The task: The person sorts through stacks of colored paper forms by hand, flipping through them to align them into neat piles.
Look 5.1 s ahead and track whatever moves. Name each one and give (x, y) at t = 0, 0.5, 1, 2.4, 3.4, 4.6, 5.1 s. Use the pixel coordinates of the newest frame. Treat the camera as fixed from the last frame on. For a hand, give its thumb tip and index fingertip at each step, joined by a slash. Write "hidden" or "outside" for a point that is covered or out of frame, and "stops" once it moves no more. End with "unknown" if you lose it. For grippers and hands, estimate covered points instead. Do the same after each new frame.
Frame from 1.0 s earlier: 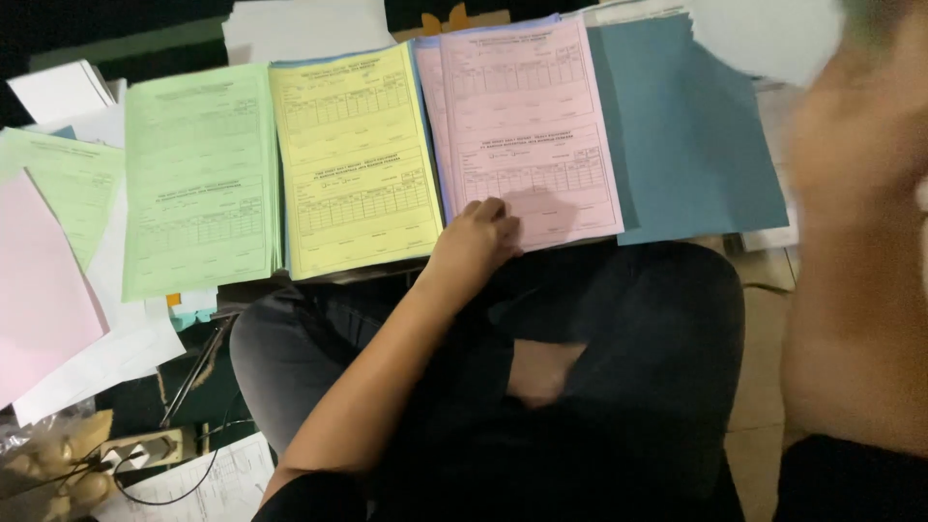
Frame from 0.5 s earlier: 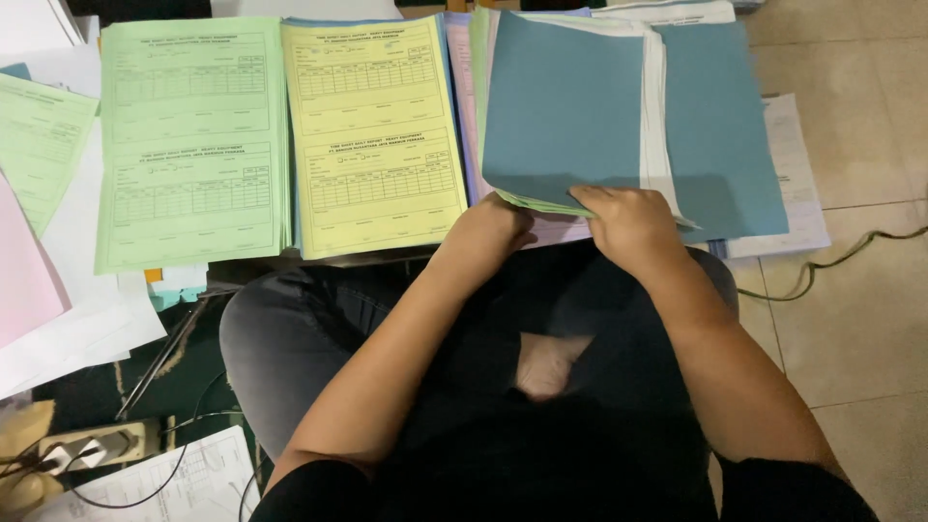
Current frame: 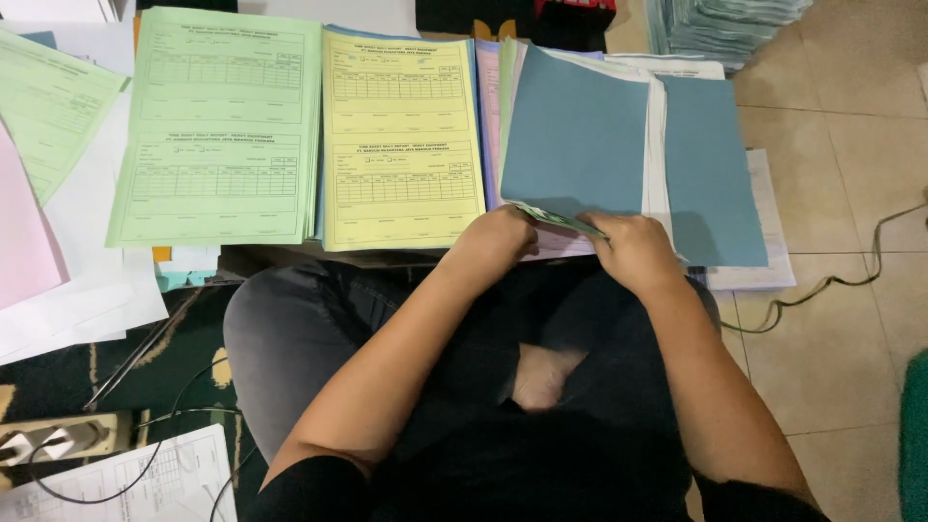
bundle of colored forms with blue top sheet: (583, 141) (579, 142) (586, 145) (623, 162) stops
left hand: (534, 252)/(526, 249) (505, 220)/(513, 222) (515, 233)/(498, 206) (512, 238)/(492, 209) (516, 241)/(502, 217) (554, 258)/(516, 200) (549, 252)/(515, 202)
right hand: (595, 229)/(584, 221) (583, 238)/(582, 226) (592, 231)/(601, 234) (599, 244)/(595, 231) stops

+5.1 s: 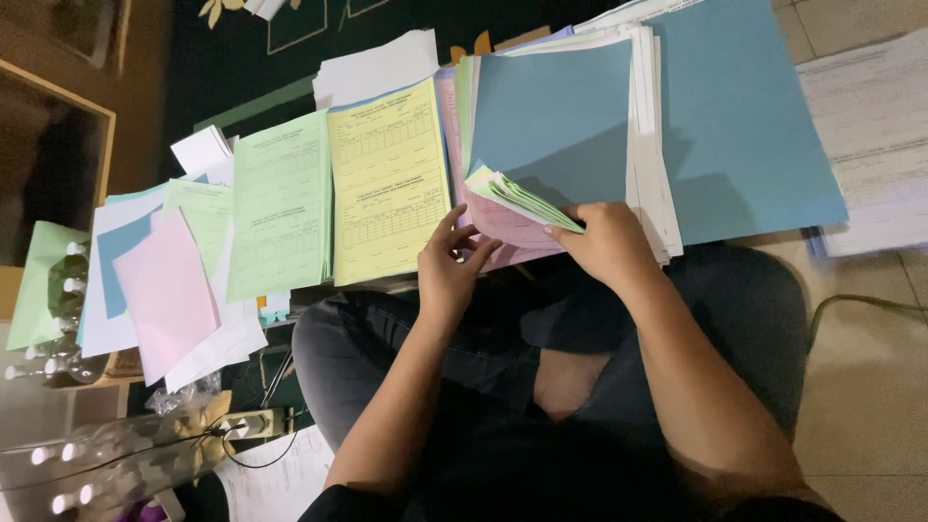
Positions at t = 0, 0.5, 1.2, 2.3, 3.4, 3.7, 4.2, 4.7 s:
left hand: (502, 246)/(464, 208) (506, 266)/(515, 242) (509, 257)/(514, 242) (524, 247)/(523, 246) (525, 237)/(523, 245) (530, 243)/(531, 244) (528, 248)/(520, 242) (511, 223)/(512, 228)
right hand: (551, 230)/(562, 214) (557, 230)/(565, 216) (559, 229)/(566, 215) (563, 234)/(565, 218) (568, 242)/(573, 243) (570, 242)/(571, 241) (568, 239)/(573, 242) (579, 239)/(567, 214)

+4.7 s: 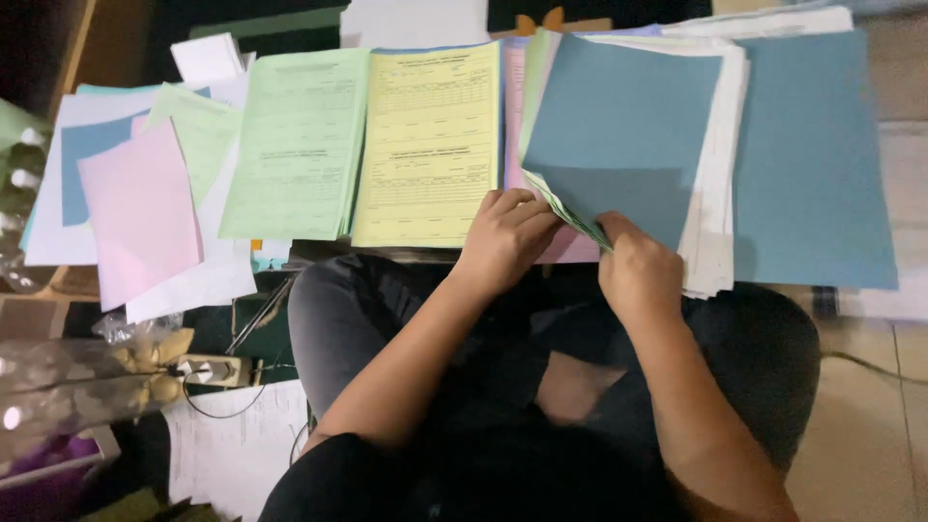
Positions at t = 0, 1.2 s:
bundle of colored forms with blue top sheet: (628, 148) (436, 128)
left hand: (561, 219)/(561, 224) (400, 245)/(401, 237)
right hand: (613, 250)/(605, 223) (453, 217)/(458, 201)

